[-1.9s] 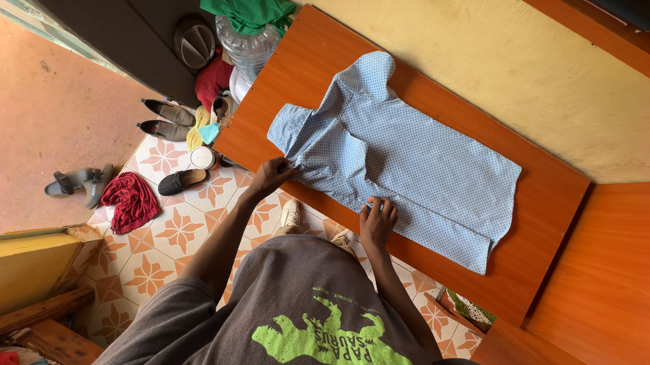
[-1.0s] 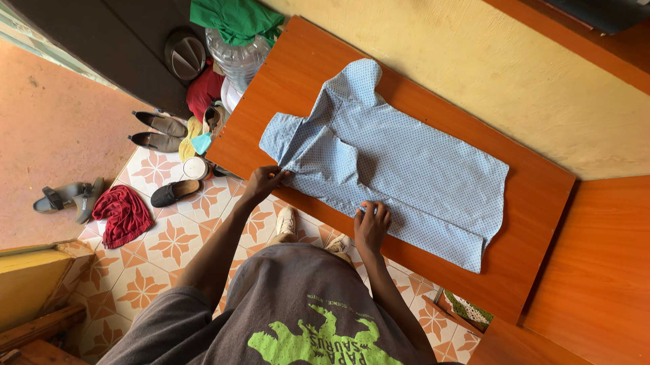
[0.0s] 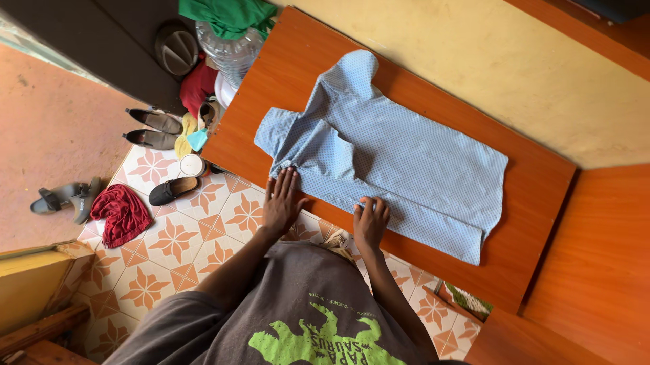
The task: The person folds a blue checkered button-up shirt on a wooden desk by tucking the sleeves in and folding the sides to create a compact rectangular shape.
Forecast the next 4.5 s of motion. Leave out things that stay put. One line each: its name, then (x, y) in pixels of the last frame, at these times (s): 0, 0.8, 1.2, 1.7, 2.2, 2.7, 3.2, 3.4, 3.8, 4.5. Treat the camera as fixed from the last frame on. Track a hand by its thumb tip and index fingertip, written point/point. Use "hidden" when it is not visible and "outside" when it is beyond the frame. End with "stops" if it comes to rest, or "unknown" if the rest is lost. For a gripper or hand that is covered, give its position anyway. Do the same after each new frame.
light blue checkered shirt: (386, 162) (394, 167) (394, 170) (396, 173) (393, 169) stops
left hand: (310, 199)/(296, 172) (357, 224)/(367, 190) (356, 226)/(366, 194) (353, 224)/(356, 196) (317, 178)/(314, 160) (324, 158)/(319, 156) (335, 183)/(342, 168) (327, 192)/(322, 165) (325, 170)/(319, 147) (314, 162)/(314, 163)
right hand: (356, 206)/(363, 201) (406, 229)/(427, 216) (447, 247)/(474, 242) (450, 249)/(473, 251) (383, 208)/(393, 198) (350, 165)/(359, 170) (353, 179)/(362, 162) (347, 191)/(359, 171) (359, 174)/(380, 165) (358, 184)/(358, 177)

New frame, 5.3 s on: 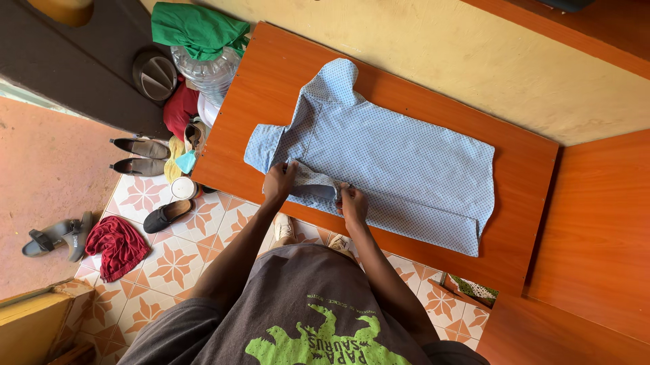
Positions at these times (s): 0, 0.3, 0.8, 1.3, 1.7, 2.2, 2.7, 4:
left hand: (296, 164)/(288, 173) (290, 167)/(285, 173) (291, 161)/(284, 169) (291, 166)/(284, 161) (293, 160)/(284, 150) (312, 186)/(311, 163) (312, 195)/(300, 168) (333, 169)/(321, 143)
right hand: (343, 187)/(342, 193) (343, 187)/(342, 194) (342, 179)/(342, 191) (335, 184)/(337, 189) (337, 184)/(337, 190) (317, 197)/(323, 177) (316, 222)/(324, 196) (331, 219)/(333, 210)

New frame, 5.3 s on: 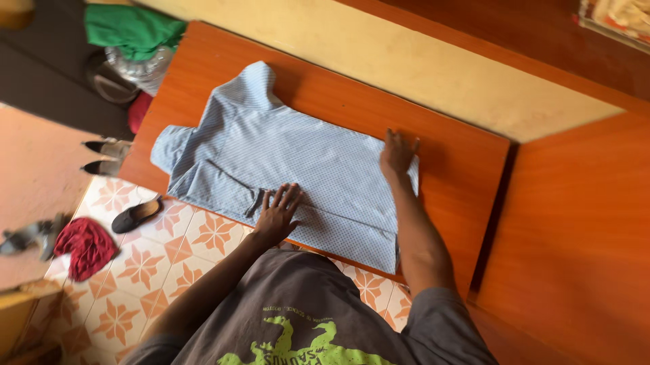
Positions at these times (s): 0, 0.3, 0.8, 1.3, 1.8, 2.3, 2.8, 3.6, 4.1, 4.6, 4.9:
light blue checkered shirt: (295, 172) (302, 169) (294, 177) (280, 181) (267, 187) (267, 192) (269, 194) (274, 193) (278, 196) stops
left hand: (299, 224)/(301, 193) (303, 191)/(306, 170) (276, 117)/(283, 111) (235, 100)/(236, 90) (204, 170)/(200, 159) (205, 182)/(197, 175) (266, 186)/(264, 162) (279, 194)/(270, 165) (286, 217)/(276, 174) (284, 211)/(283, 189) (277, 194)/(279, 187)
right hand: (385, 150)/(389, 131) (393, 151)/(393, 146) (390, 176)/(392, 168) (393, 184)/(395, 176) (372, 215)/(373, 207) (369, 226)/(367, 218) (323, 202)/(339, 191) (347, 225)/(354, 217) (377, 227)/(377, 223) (367, 235)/(366, 229) (344, 225)/(348, 218)

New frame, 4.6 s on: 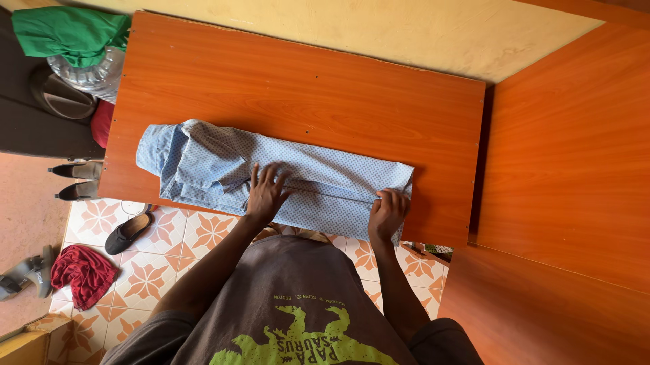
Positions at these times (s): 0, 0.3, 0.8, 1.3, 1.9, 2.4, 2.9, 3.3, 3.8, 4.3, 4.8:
light blue checkered shirt: (286, 179) (286, 180) (291, 181) (293, 179) (290, 181) (276, 184) (273, 185) (284, 183) (288, 179) (278, 182) (281, 181)
left hand: (294, 193)/(288, 171) (283, 177)/(284, 170) (290, 178)/(285, 176) (294, 178)/(289, 152) (268, 166)/(259, 140) (204, 165)/(182, 149) (209, 156)/(214, 165) (199, 144)/(206, 159) (194, 130)/(193, 139) (195, 140)/(177, 122) (211, 153)/(194, 130)
right hand: (381, 197)/(379, 192) (357, 192)/(360, 184) (352, 183)/(367, 175) (343, 178)/(364, 162) (372, 170)/(396, 158) (260, 191)/(261, 173) (248, 179)/(240, 168) (255, 178)/(254, 165) (257, 179)/(257, 169) (259, 183)/(258, 170) (259, 185)/(255, 169)

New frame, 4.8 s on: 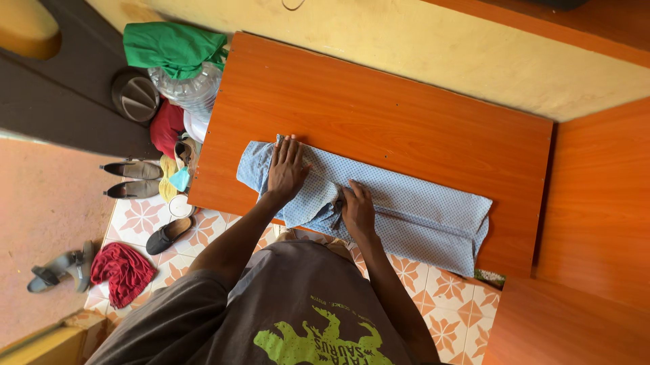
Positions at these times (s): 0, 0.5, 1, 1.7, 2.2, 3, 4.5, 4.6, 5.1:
left hand: (309, 164)/(297, 141) (288, 202)/(297, 190) (292, 192)/(294, 183) (292, 151)/(290, 150) (288, 151)/(285, 151) (307, 181)/(302, 158) (289, 171)/(283, 171) (287, 172)/(281, 163) (293, 145)/(288, 134)
right hand: (345, 201)/(345, 186) (336, 210)/(342, 189) (336, 200)/(341, 184) (344, 164)/(348, 175) (348, 166)/(351, 181) (329, 194)/(338, 173) (339, 191)/(338, 199) (339, 191)/(338, 199) (352, 169)/(358, 167)

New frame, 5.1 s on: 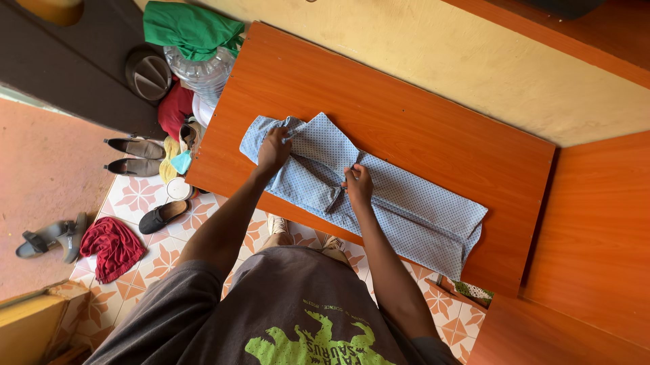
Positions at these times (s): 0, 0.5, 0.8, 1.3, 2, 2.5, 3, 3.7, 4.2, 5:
left hand: (290, 139)/(286, 128) (292, 142)/(288, 145) (285, 144)/(282, 134) (280, 179)/(274, 158) (283, 162)/(277, 162) (283, 161)/(277, 159) (280, 164)/(279, 158) (284, 182)/(285, 174) (280, 177)/(280, 170) (282, 171)/(277, 166)
right hand: (347, 170)/(353, 168) (354, 167)/(352, 177) (354, 168)/(359, 167) (319, 201)/(323, 192) (328, 194)/(334, 190) (327, 178)/(329, 177) (297, 165)/(302, 163) (295, 183)/(298, 176) (309, 181)/(315, 185) (311, 184)/(320, 188)

